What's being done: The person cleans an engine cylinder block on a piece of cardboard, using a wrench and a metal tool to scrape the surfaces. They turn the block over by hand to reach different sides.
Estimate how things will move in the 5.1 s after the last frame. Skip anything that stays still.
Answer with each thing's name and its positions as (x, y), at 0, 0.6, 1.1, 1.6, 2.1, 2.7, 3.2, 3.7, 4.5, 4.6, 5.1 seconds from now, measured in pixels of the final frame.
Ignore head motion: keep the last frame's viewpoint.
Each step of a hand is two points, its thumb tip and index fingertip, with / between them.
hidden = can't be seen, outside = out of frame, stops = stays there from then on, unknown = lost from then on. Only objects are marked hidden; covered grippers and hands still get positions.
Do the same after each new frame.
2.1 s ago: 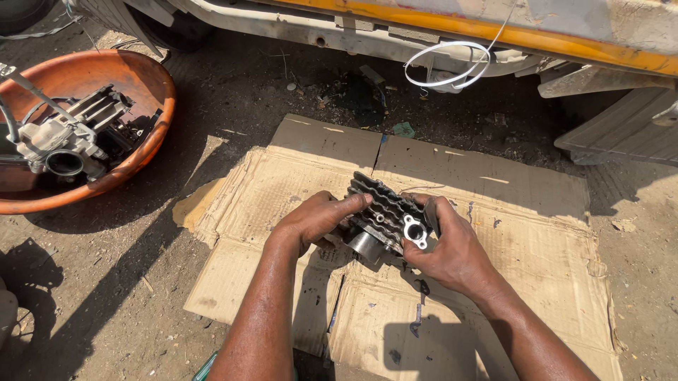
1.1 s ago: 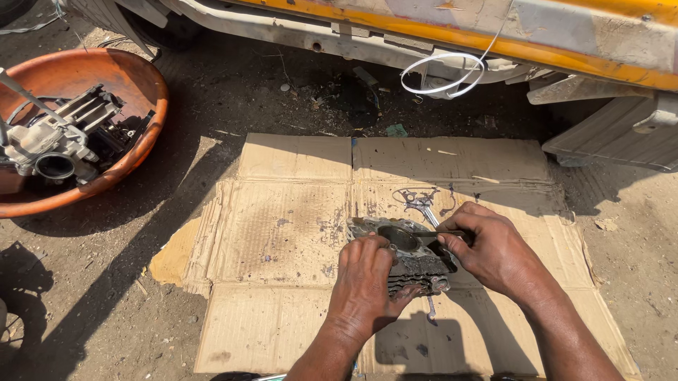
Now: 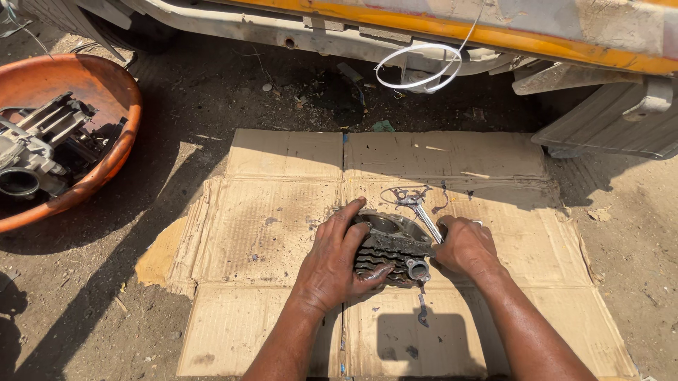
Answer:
silver open-end wrench: (430, 225) (449, 228) (520, 246) (429, 290) (500, 246) (446, 282) (532, 270) (459, 253) (532, 256) (406, 276) (487, 230)
left hand: (388, 274)/(369, 230) (367, 232)/(367, 216) (369, 239)/(372, 220) (368, 241)/(373, 224) (367, 239)/(370, 222) (368, 236)/(370, 218) (366, 231)/(368, 214) stops
right hand: (444, 252)/(447, 235) (484, 246)/(475, 264) (520, 261)/(493, 261) (463, 282)/(447, 267) (496, 292)/(498, 262) (476, 305)/(475, 281) (497, 289)/(498, 251) (471, 285)/(473, 249) (489, 285)/(504, 243) (449, 298)/(451, 257) (474, 280)/(484, 237)

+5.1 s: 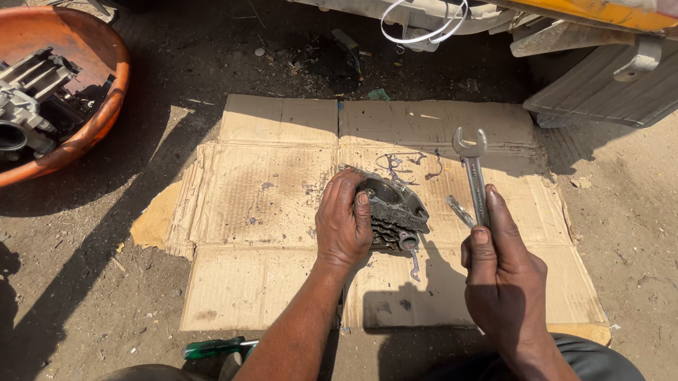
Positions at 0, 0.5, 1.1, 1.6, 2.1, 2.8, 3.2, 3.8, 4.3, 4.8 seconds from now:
silver open-end wrench: (478, 194) (419, 231) (483, 232) (484, 263) (484, 263) (484, 263) (484, 263) (484, 263) (484, 263) hidden
flat metal scraper blade: (460, 212) (460, 212) (460, 212) (461, 197) (412, 219) (400, 218) (402, 217) (403, 216) (374, 212) (394, 214)
left hand: (362, 194)/(359, 181) (360, 189)/(360, 178) (355, 193)/(358, 181) (355, 195)/(356, 182) (352, 195)/(355, 184) (352, 197)/(355, 184) (348, 198)/(352, 184) (351, 200)/(354, 183) (355, 199)/(359, 180) (357, 197)/(362, 179)
right hand: (463, 243)/(474, 202) (446, 259)/(444, 224) (497, 248)/(498, 239) (462, 205)/(463, 210) (417, 227)/(414, 221) (408, 223)/(405, 222) (400, 220)/(397, 220) (402, 225)/(398, 218) (382, 215)/(377, 207) (389, 227)/(385, 218)

